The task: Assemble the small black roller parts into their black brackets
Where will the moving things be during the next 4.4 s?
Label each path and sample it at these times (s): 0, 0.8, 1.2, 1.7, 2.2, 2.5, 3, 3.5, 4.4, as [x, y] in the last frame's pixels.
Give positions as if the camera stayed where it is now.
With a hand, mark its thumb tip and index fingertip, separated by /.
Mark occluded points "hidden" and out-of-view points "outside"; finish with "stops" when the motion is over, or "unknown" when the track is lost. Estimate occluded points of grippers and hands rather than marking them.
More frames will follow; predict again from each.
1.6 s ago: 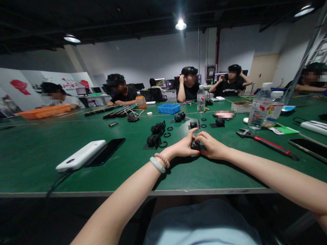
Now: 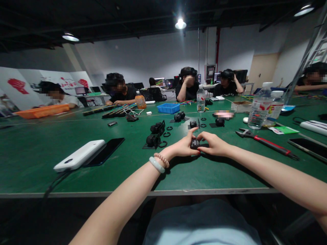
left hand: [199, 154]/[200, 129] [199, 152]/[199, 129] [198, 151]/[198, 128] [197, 151]/[197, 127] [195, 150]/[195, 126] [195, 149]/[193, 126] [194, 150]/[193, 126] stops
right hand: [200, 149]/[197, 142] [201, 151]/[196, 142] [201, 149]/[195, 142] [200, 149]/[194, 141] [199, 149]/[193, 138] stops

